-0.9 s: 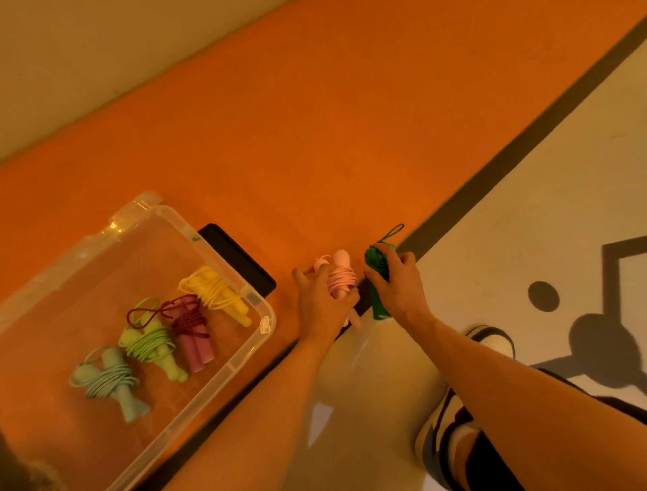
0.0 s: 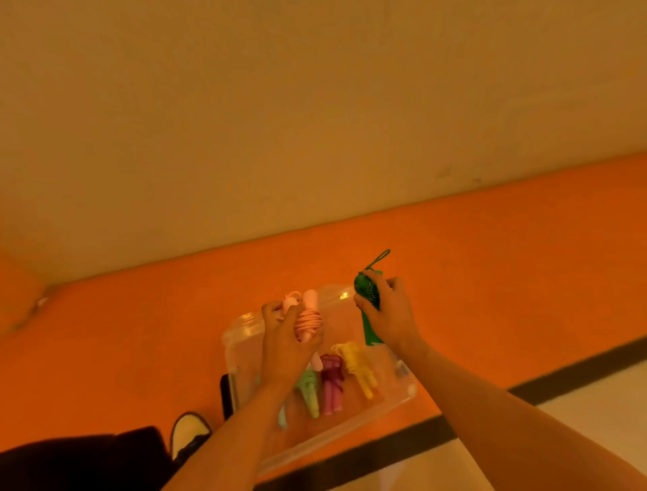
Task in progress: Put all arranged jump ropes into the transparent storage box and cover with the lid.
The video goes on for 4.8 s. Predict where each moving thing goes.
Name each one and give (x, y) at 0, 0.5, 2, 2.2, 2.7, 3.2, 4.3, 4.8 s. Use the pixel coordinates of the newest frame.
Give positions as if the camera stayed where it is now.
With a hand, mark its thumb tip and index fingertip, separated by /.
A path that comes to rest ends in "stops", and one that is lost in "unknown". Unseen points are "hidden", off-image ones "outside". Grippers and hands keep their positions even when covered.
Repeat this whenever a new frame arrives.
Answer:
pink jump rope: (308, 324) (287, 392) (295, 410) stops
dark green jump rope: (369, 304) (321, 383) (326, 407) stops
transparent box lid with black handle: (283, 309) (283, 309) (283, 309) (289, 308) (290, 312) (300, 316) (313, 358) (317, 369)
left hand: (322, 330)/(306, 306) (295, 389)/(283, 370) (268, 320)/(240, 304) (272, 333)/(254, 327) (272, 334)/(252, 330) (290, 372)/(268, 369) (308, 370)/(294, 349) (315, 389)/(293, 356)
right hand: (355, 298)/(364, 273) (308, 377)/(314, 357) (311, 302)/(321, 285) (313, 302)/(327, 299) (321, 309)/(331, 299) (348, 344)/(359, 330) (320, 357)/(321, 344) (319, 375)/(318, 347)

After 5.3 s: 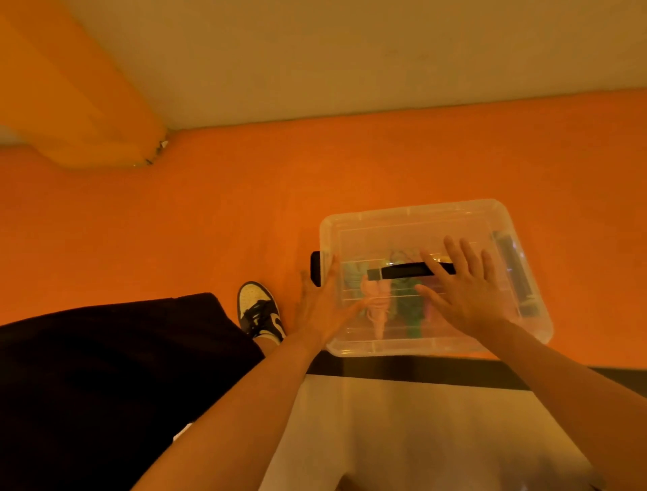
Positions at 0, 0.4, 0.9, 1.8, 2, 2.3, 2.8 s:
left hand: (370, 298)/(333, 252) (380, 302)/(336, 243) (390, 304)/(348, 251) (470, 287)/(452, 239) (475, 287)/(452, 240) (473, 285)/(450, 241) (470, 290)/(450, 241)
right hand: (422, 282)/(429, 248) (422, 282)/(429, 248) (416, 285)/(424, 250) (481, 276)/(516, 237) (478, 278)/(525, 237) (482, 276)/(529, 237) (481, 281)/(502, 249)

